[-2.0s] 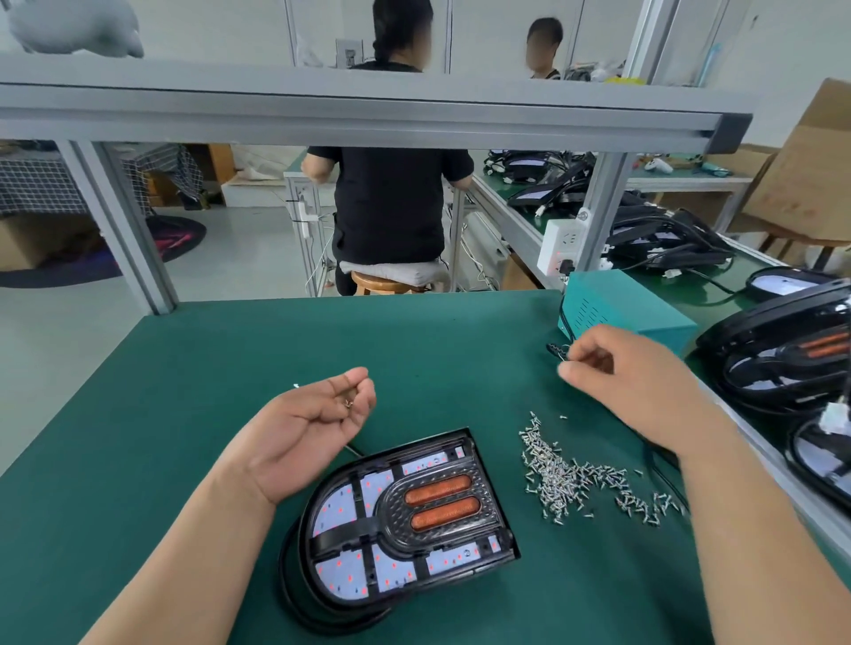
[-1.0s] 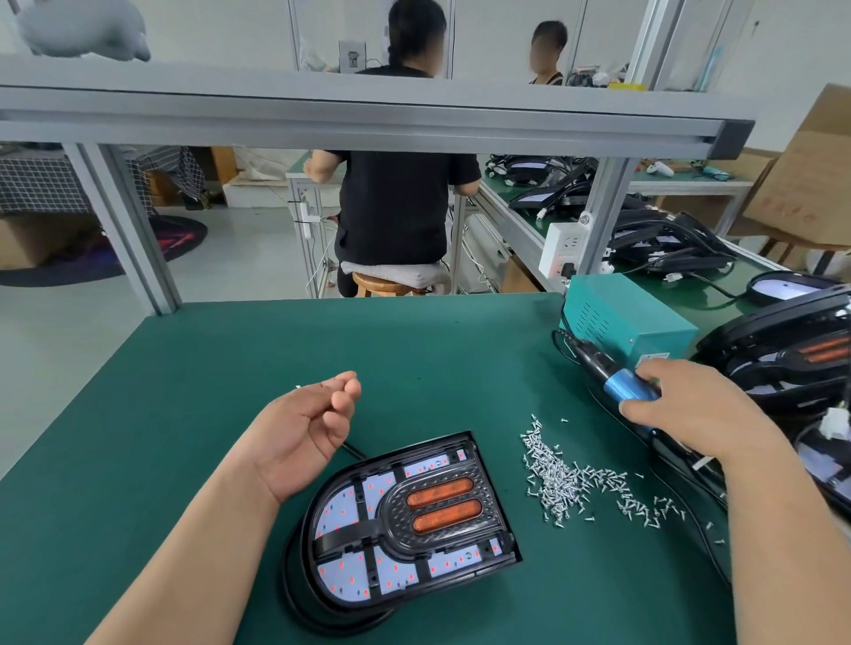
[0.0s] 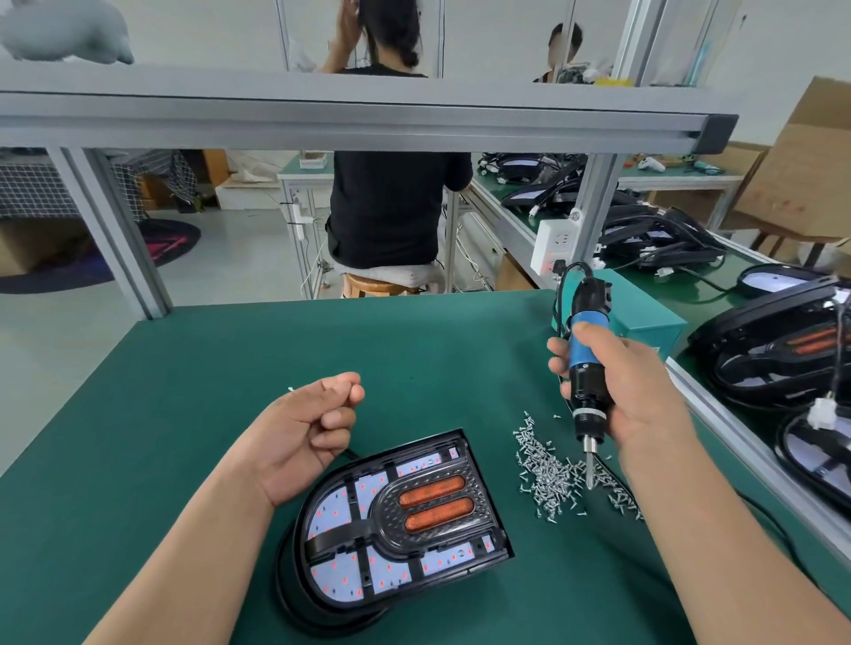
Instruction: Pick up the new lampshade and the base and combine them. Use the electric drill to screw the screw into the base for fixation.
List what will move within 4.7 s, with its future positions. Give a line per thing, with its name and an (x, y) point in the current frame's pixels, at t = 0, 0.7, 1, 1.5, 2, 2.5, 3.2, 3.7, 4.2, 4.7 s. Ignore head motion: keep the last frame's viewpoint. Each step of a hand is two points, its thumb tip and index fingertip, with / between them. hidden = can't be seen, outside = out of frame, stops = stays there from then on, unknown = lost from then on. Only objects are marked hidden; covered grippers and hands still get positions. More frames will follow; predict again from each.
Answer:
blue and black electric screwdriver: (588, 356) (584, 319) (546, 349) (510, 352) (508, 354) (504, 355) (502, 358) (530, 351) (556, 344) (539, 348)
small silver screw: hidden (364, 391) (373, 398) (388, 411) (388, 413) (391, 415) (392, 415) (404, 404) (453, 438) (449, 446)
left hand: (350, 391)/(358, 382) (362, 396)/(365, 394) (377, 401)/(378, 414) (382, 422)/(385, 411) (383, 424)/(385, 411) (392, 430)/(388, 416) (386, 423)/(386, 416) (387, 398)/(395, 420) (408, 454)/(413, 450) (409, 452)/(414, 450)
right hand: (572, 330)/(565, 338) (582, 280)/(590, 294) (543, 311)/(548, 322) (499, 320)/(514, 313) (497, 323)/(511, 314) (494, 321)/(511, 320) (512, 315)/(507, 321) (544, 308)/(532, 319) (549, 301)/(547, 296) (526, 308)/(527, 300)

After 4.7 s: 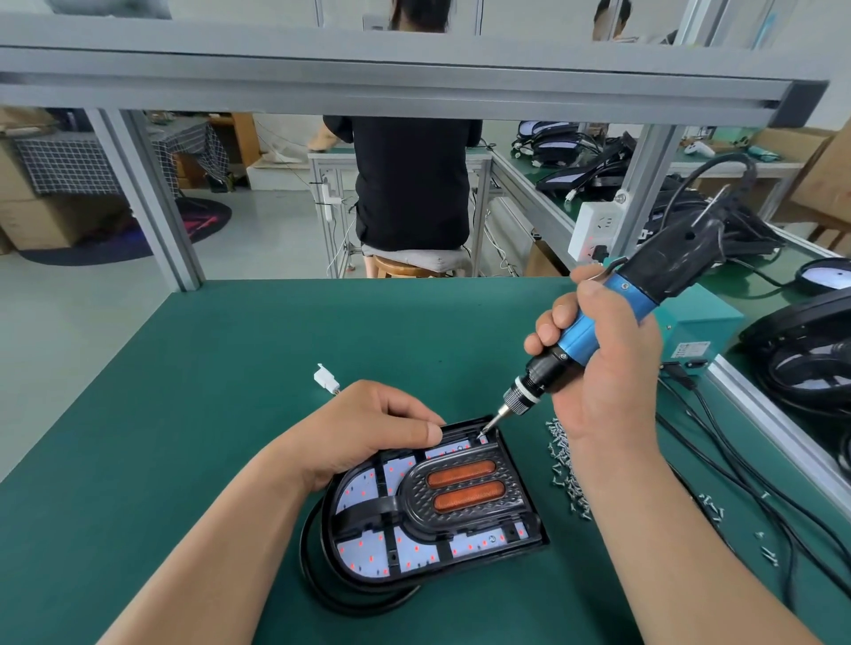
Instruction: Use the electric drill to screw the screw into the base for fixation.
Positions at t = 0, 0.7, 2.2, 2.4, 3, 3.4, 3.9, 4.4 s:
blue and black electric screwdriver: (585, 334) (556, 326) (576, 341) (572, 343) (574, 343) (561, 345) stops
left hand: (439, 436)/(443, 434) (437, 446)/(437, 445) (399, 421)/(430, 412) (405, 408)/(424, 410) (415, 412)/(436, 414) (427, 411)/(433, 417) (422, 424)/(428, 413) (423, 425)/(427, 416)
right hand: (574, 290)/(575, 282) (516, 305)/(523, 282) (570, 298)/(566, 294) (565, 302)/(559, 297) (578, 295)/(574, 300) (565, 297)/(562, 304) stops

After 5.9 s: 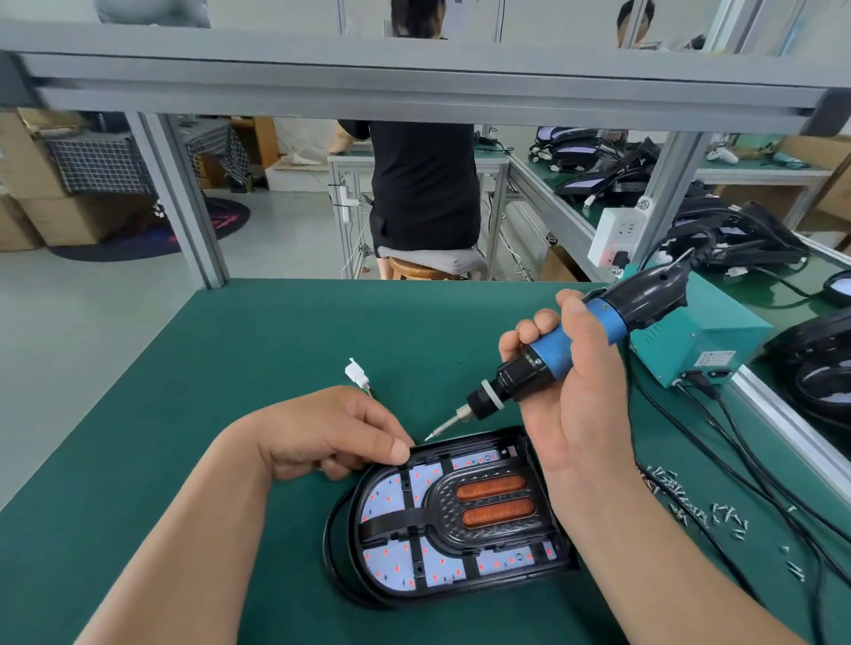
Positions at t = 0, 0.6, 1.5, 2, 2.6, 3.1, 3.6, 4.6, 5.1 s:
blue and black electric screwdriver: (558, 348) (524, 355) (508, 363) (493, 375) (497, 373) (533, 357) (533, 358) (539, 359) (542, 359)
handful of small silver screws: hidden hidden hidden hidden hidden (378, 431) (403, 402) (401, 395) (399, 392)
small silver screw: (428, 439) (417, 468) (407, 481) hidden hidden hidden hidden hidden hidden
left hand: (403, 462)/(406, 467) (401, 464)/(412, 462) (403, 464)/(412, 462) (404, 465)/(408, 462) (409, 466)/(415, 463) (401, 424)/(418, 435) (403, 417)/(428, 398) (399, 404)/(417, 388) (399, 403)/(419, 385)
right hand: (558, 300)/(556, 305) (496, 330)/(504, 305) (471, 348)/(475, 335) (439, 369)/(442, 350) (438, 385)/(442, 333) (522, 319)/(515, 295) (528, 315)/(523, 302) (531, 316)/(528, 302) (535, 318)/(535, 304)

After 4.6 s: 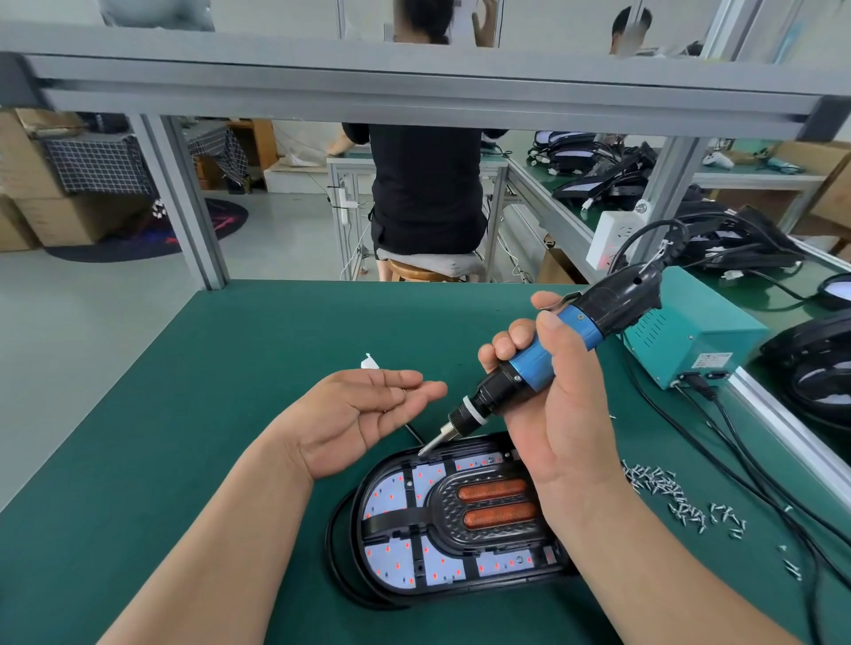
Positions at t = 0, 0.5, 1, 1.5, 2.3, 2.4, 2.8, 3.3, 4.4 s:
handful of small silver screws: (402, 396) (401, 393) (389, 397) (385, 391) (379, 382) (370, 382) (382, 373) (390, 397) hidden
left hand: (400, 404)/(418, 388) (401, 403)/(420, 385) (394, 397)/(416, 381) (393, 400)/(416, 383) (374, 401)/(407, 369) (372, 385)/(398, 356) (383, 380)/(404, 361) (406, 372)/(415, 384) (421, 391)/(419, 395)
right hand: (532, 316)/(529, 303) (536, 318)/(535, 306) (537, 318)/(539, 306) (537, 320)/(539, 307) (534, 322)/(537, 305) (534, 321)/(537, 304) (533, 322)/(537, 307) (541, 319)/(541, 306) (548, 318)/(548, 311)

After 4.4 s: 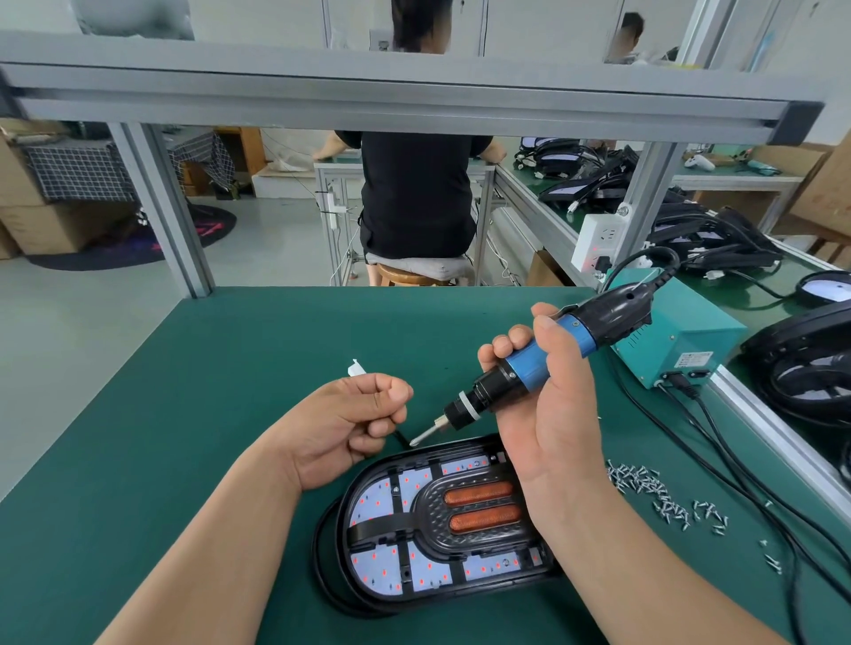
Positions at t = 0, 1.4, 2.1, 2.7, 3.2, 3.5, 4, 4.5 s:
left hand: (407, 397)/(405, 401) (412, 424)/(420, 413) (413, 431)/(425, 420) (416, 434)/(422, 421) (417, 430)/(424, 420) (415, 428)/(422, 424) (419, 420)/(419, 430) (416, 418)/(416, 426)
right hand: (531, 322)/(531, 314) (555, 314)/(552, 320) (556, 314)/(553, 320) (552, 307)/(547, 317) (547, 309)/(548, 318) (547, 310)/(550, 314) (545, 309)/(549, 314) (530, 318)/(540, 319)

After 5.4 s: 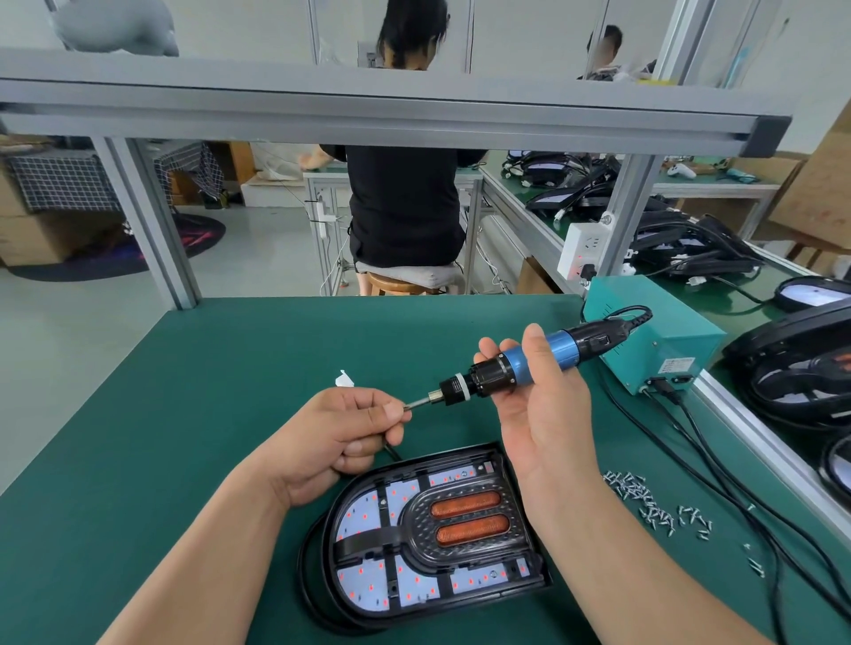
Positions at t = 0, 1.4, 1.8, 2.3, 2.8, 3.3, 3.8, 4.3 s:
blue and black electric screwdriver: (524, 362) (503, 369) (481, 374) (467, 390) (458, 399) (447, 408) (502, 378) (546, 362)
black lamp base with LED panel and orange strips: (433, 532) (430, 506) (430, 500) (428, 501) (428, 508) (429, 507) (432, 502) (433, 501)
small silver screw: (406, 407) (395, 523) (391, 535) (381, 550) (382, 554) (380, 558) hidden hidden
left hand: (402, 415)/(406, 424) (392, 459)/(401, 452) (394, 453)/(401, 450) (393, 460)/(396, 462) (390, 461)/(391, 465) (378, 462)/(386, 467) (393, 437)/(391, 455) (365, 413)/(385, 411)
right hand: (523, 330)/(523, 338) (480, 343)/(479, 324) (443, 371)/(443, 334) (416, 405)/(411, 357) (399, 415)/(403, 384) (388, 436)/(391, 402) (480, 346)/(470, 322) (543, 322)/(537, 320)

